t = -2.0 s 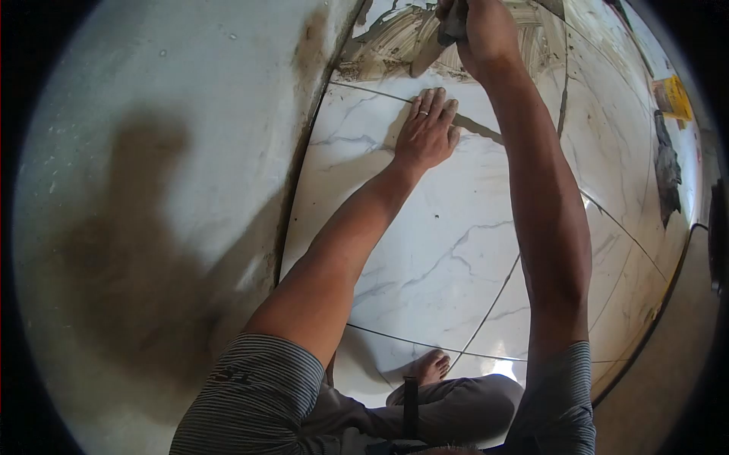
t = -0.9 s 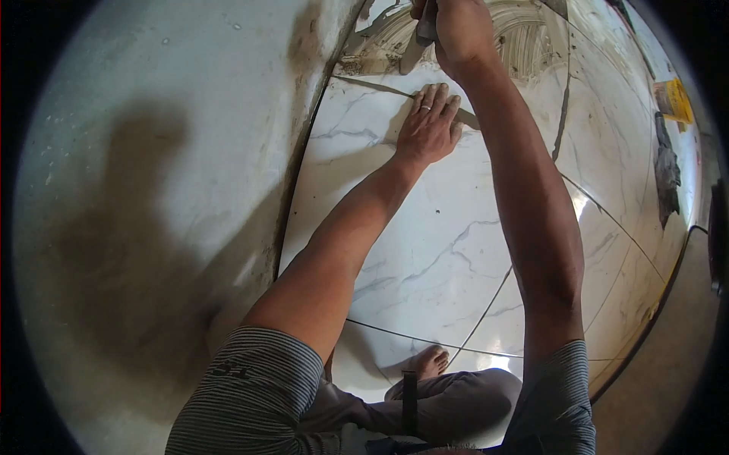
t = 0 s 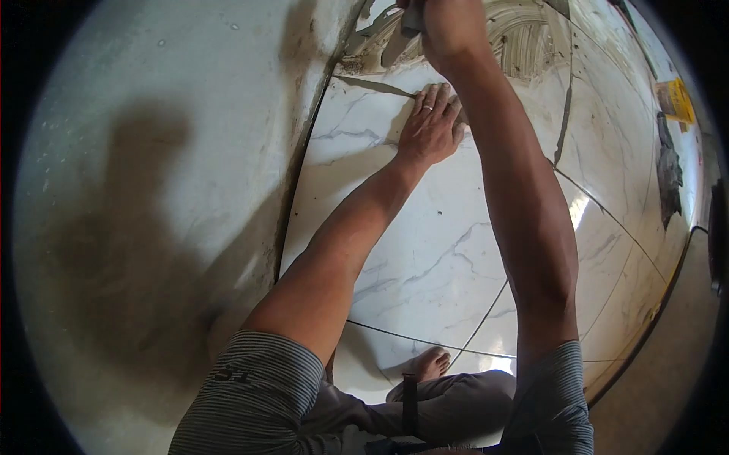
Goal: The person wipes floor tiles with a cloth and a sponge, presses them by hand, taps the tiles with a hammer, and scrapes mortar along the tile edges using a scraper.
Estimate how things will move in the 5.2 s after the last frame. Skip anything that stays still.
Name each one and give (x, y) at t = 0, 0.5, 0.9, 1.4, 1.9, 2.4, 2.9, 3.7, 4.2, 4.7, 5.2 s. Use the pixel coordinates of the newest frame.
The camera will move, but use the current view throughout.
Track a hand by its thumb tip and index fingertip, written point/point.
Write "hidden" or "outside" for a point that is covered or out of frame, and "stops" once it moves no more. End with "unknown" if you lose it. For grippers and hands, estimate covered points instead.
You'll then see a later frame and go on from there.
hammer with wooden handle: (407, 27) (409, 35) (503, 41) (582, 90) (586, 60) (602, 53) (596, 54) (484, 6) (443, 4) (411, 13) outside
right hand: outside outside outside (627, 57)/(613, 65) (620, 37)/(609, 39) (640, 42)/(629, 38) (635, 42)/(628, 39) outside outside outside outside

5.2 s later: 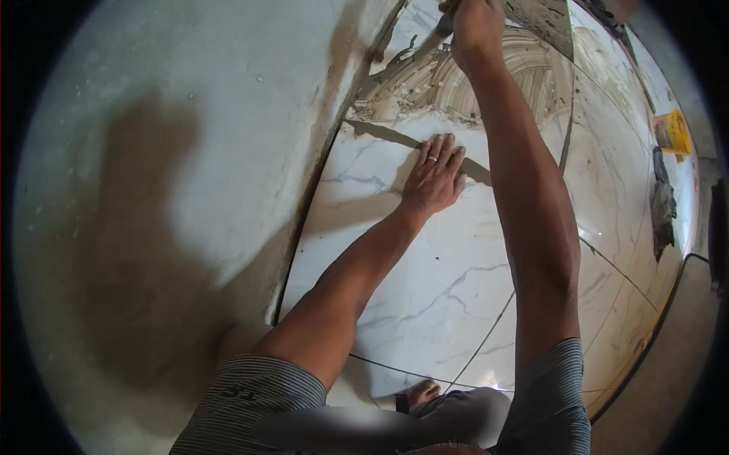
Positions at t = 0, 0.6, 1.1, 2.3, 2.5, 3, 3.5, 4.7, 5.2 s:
hammer with wooden handle: (441, 31) (449, 5) (444, 6) (421, 27) (425, 33) (449, 24) (467, 3) (546, 78) (544, 60)
right hand: outside outside outside outside outside outside outside (594, 38)/(580, 36) (577, 27)/(566, 22)

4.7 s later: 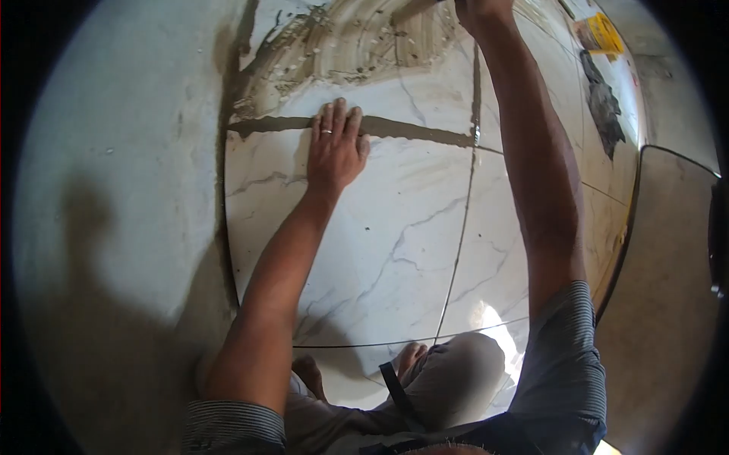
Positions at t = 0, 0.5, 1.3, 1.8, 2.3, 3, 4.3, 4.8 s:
hammer with wooden handle: (424, 5) outside outside outside outside outside (507, 245) (505, 242)
left hand: (364, 134)/(357, 105) (365, 134)/(357, 105) (362, 134)/(352, 105) (364, 136)/(352, 106) (363, 135)/(352, 107) (361, 135)/(350, 106) (365, 130)/(365, 105) (293, 86)/(284, 71)

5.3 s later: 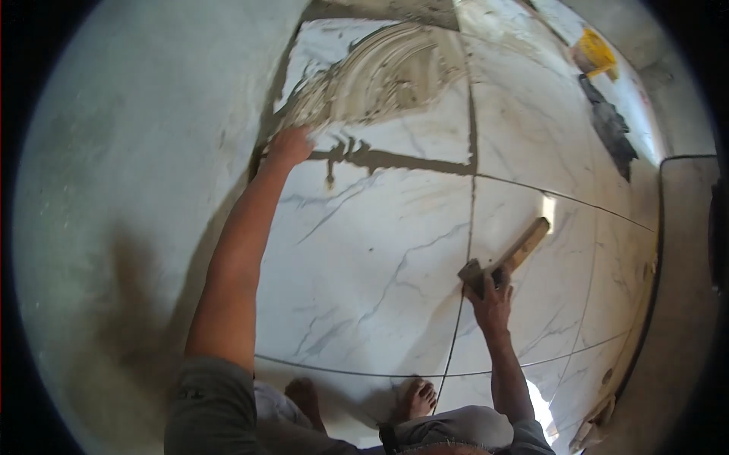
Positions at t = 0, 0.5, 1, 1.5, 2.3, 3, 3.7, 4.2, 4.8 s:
hammer with wooden handle: (508, 262) (527, 247) (333, 46) (307, 35) (304, 42) (315, 34) (318, 39) (317, 42) (314, 49)
right hand: (469, 291)/(487, 268) (521, 276)/(532, 252) (340, 29)/(348, 28) (300, 29)/(313, 27) (299, 41)/(311, 36) (312, 37)/(325, 33) (311, 38)/(326, 31) (313, 41)/(328, 35) (312, 49)/(326, 43)

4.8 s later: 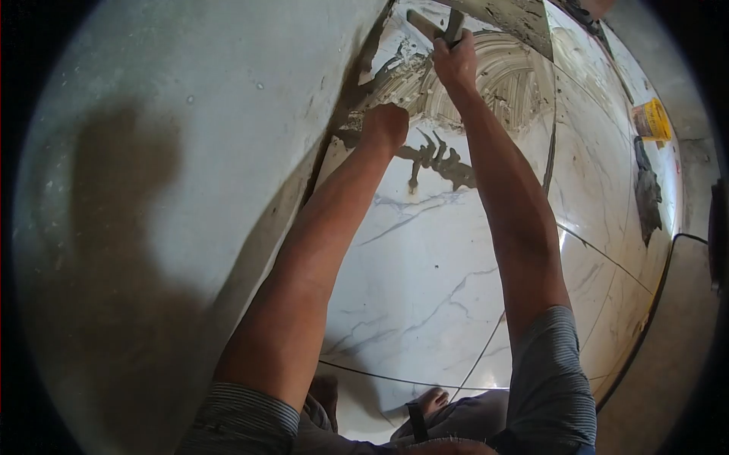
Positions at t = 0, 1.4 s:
hammer with wooden handle: (437, 35) (558, 311)
right hand: (438, 35)/(451, 34) (539, 329)/(547, 326)

